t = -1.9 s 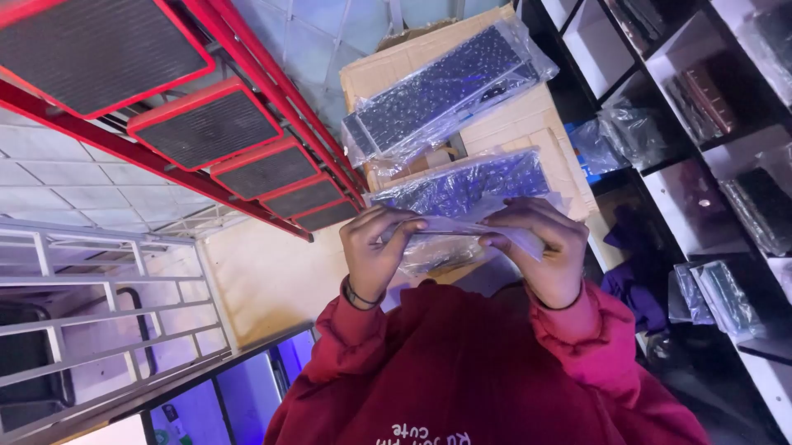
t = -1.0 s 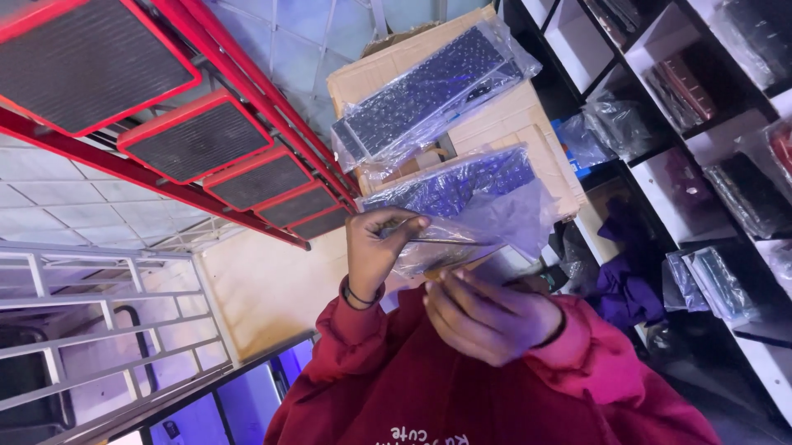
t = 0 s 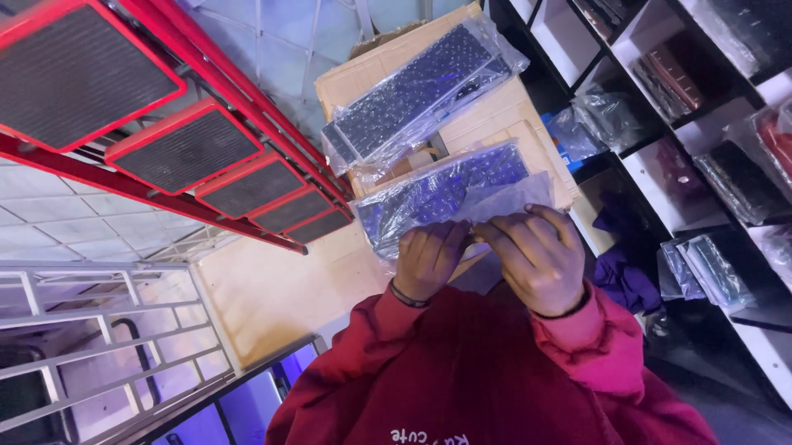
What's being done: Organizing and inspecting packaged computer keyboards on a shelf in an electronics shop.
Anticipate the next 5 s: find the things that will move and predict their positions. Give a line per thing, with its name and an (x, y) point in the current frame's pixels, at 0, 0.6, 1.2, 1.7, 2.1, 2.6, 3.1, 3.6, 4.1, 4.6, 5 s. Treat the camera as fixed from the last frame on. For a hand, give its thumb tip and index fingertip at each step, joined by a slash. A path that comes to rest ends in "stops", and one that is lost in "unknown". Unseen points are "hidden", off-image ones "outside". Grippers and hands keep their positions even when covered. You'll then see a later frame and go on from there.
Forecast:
black keyboard in clear plastic sleeve: (473, 227) (430, 188) (433, 188) (453, 195) (458, 199) (456, 200) (459, 207) stops
left hand: (470, 228)/(466, 224) (345, 195)/(338, 193) (336, 211)/(325, 204) (368, 205)/(355, 189) (364, 204)/(371, 212) (365, 210)/(366, 225) (369, 213)/(369, 227) (370, 216)/(369, 230) (384, 216)/(375, 219) (393, 229)/(397, 219) (386, 224)/(394, 216)
right hand: (498, 242)/(480, 228) (544, 201)/(573, 152) (538, 158)/(539, 161) (552, 169)/(555, 172) (560, 172)/(553, 179) (550, 167)/(557, 157) (459, 232)/(450, 192) (462, 214)/(455, 201) (466, 216)/(460, 198) (468, 216)/(463, 199) (551, 194)/(542, 180)

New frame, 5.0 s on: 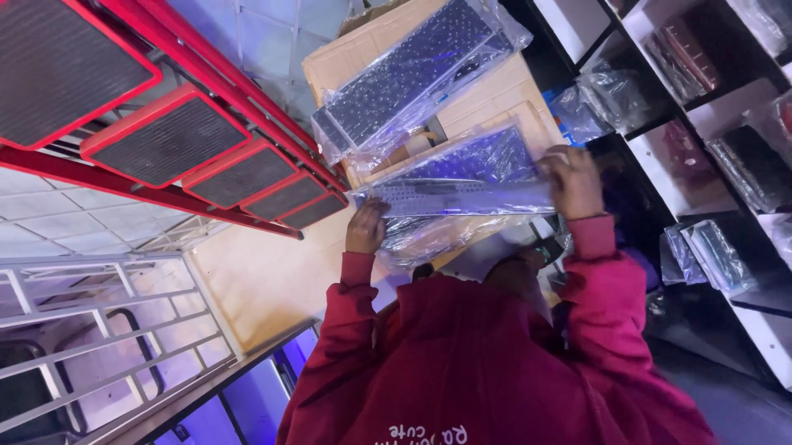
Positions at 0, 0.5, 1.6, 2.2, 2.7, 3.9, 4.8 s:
black keyboard in clear plastic sleeve: (455, 198) (463, 193) (497, 220) (543, 232) (645, 248) (715, 181) (726, 173)
left hand: (381, 214)/(389, 206) (378, 200)/(384, 197) (397, 166)/(407, 161) (466, 145)/(480, 142) (645, 117)/(663, 130) (685, 176)/(707, 137) (714, 161)/(702, 148)
right hand: (551, 180)/(542, 165) (542, 198)/(544, 197) (593, 243)/(590, 244) (616, 310)/(609, 301) (640, 355)/(653, 325) (714, 196)/(729, 190) (730, 191)/(739, 186)

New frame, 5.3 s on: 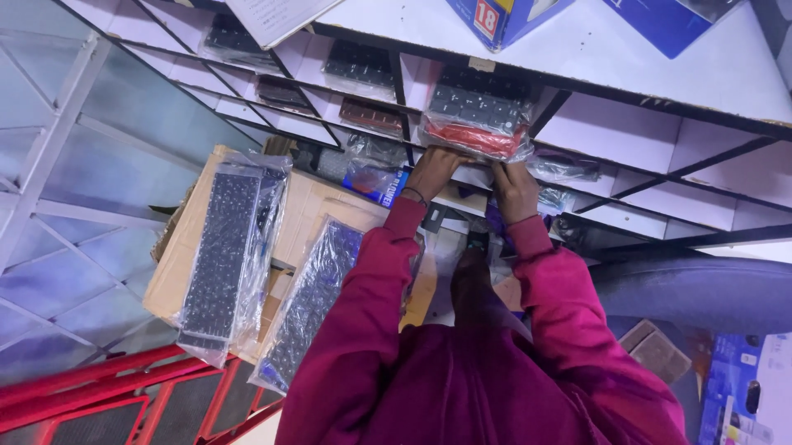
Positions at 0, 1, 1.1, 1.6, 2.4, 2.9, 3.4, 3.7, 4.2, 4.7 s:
black keyboard in clear plastic sleeve: (480, 101) (480, 101) (485, 104) (479, 140) (424, 249) (355, 311) (408, 349) (430, 359) (397, 321) (328, 306)
left hand: (477, 155)/(470, 157) (483, 152)/(479, 145) (488, 142)/(493, 129) (492, 199)/(503, 171) (395, 307)/(373, 277) (347, 287)/(343, 288) (405, 305)/(400, 302) (422, 311)/(419, 302) (335, 307)/(303, 286) (373, 308)/(342, 279)
right hand: (496, 165)/(492, 162) (503, 164)/(502, 153) (505, 167)/(503, 155) (532, 188)/(520, 169) (459, 280)/(460, 246) (447, 287)/(447, 266) (443, 293)/(457, 254) (464, 278)/(466, 254) (483, 220)/(492, 232) (393, 210)/(399, 213)

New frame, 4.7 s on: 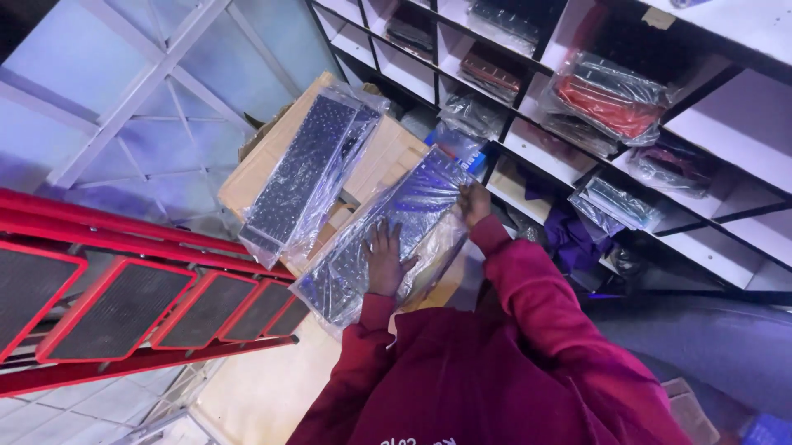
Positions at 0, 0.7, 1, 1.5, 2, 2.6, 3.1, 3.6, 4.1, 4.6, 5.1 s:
black keyboard in clear plastic sleeve: (390, 232) (389, 228) (391, 222) (407, 225) stops
black keyboard in clear plastic sleeve: (621, 74) (621, 74) (621, 74) (623, 83) (615, 87) (596, 125) (552, 189) (483, 187) (522, 219) (528, 232) (530, 232)
left hand: (418, 259)/(399, 222) (415, 257)/(397, 225) (441, 247)/(418, 204) (643, 99)/(613, 83) (602, 118)/(609, 78) (561, 191)/(567, 176) (502, 298)/(510, 250) (462, 205)/(461, 205) (481, 236)/(483, 227) (489, 245)/(489, 242) (498, 234)/(499, 231)
right hand: (461, 181)/(466, 185) (456, 189)/(471, 161) (502, 183)/(514, 164) (564, 231)/(560, 224) (566, 238)/(566, 227) (596, 241)/(572, 221) (552, 252)/(568, 214) (515, 258)/(526, 220) (562, 207)/(623, 160) (593, 209)/(626, 171) (612, 223)/(592, 219)

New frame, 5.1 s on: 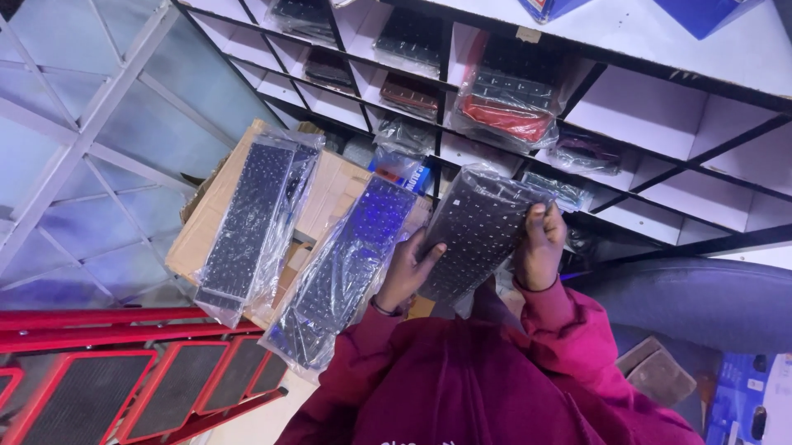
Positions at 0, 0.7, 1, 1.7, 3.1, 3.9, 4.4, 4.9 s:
black keyboard in clear plastic sleeve: (476, 232) (471, 239) (476, 248) (454, 226) (344, 218) (358, 226) (349, 200) (349, 231)
left hand: (447, 241)/(448, 238) (438, 199)/(438, 196) (452, 227)/(451, 212) (451, 222)/(477, 192) (221, 244)/(225, 228) (235, 248)/(240, 234) (229, 270)/(231, 239) (280, 297)/(269, 286)
right hand: (547, 208)/(530, 208) (511, 234)/(490, 226) (517, 258)/(496, 245) (483, 198)/(495, 197) (460, 175)/(447, 175) (466, 172)/(454, 183) (441, 143)/(435, 142) (399, 158)/(397, 158)

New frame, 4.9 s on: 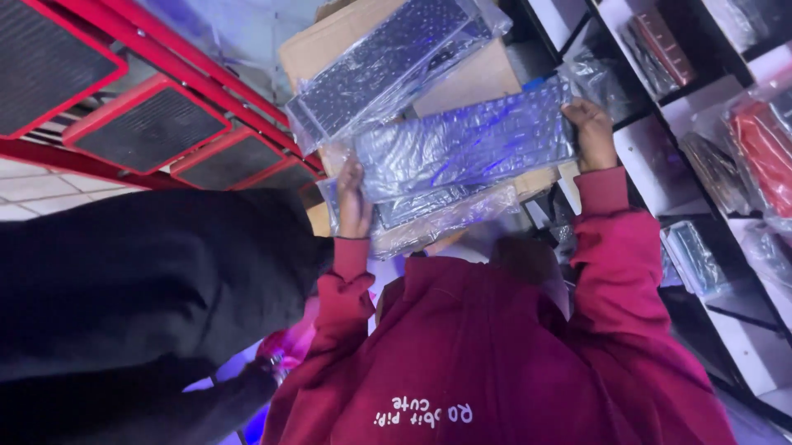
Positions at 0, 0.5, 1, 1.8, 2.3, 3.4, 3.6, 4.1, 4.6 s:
black keyboard in clear plastic sleeve: (460, 146) (449, 173) (450, 174) (452, 173) (453, 175) (457, 174) (453, 173) (454, 171) (459, 169)
left hand: (361, 162)/(356, 144) (374, 201)/(367, 190) (381, 197)/(372, 193) (383, 196)/(365, 185) (366, 188)/(364, 186) (372, 187)/(374, 180) (357, 181)/(367, 186) (384, 185)/(369, 180) (384, 180)/(375, 183)
right hand: (565, 107)/(564, 105) (536, 126)/(541, 120) (534, 129)/(540, 120) (538, 128)/(542, 120) (540, 131)/(544, 123) (542, 130)/(545, 124) (543, 129)/(546, 122) (541, 124)/(547, 120) (542, 120)/(548, 118)

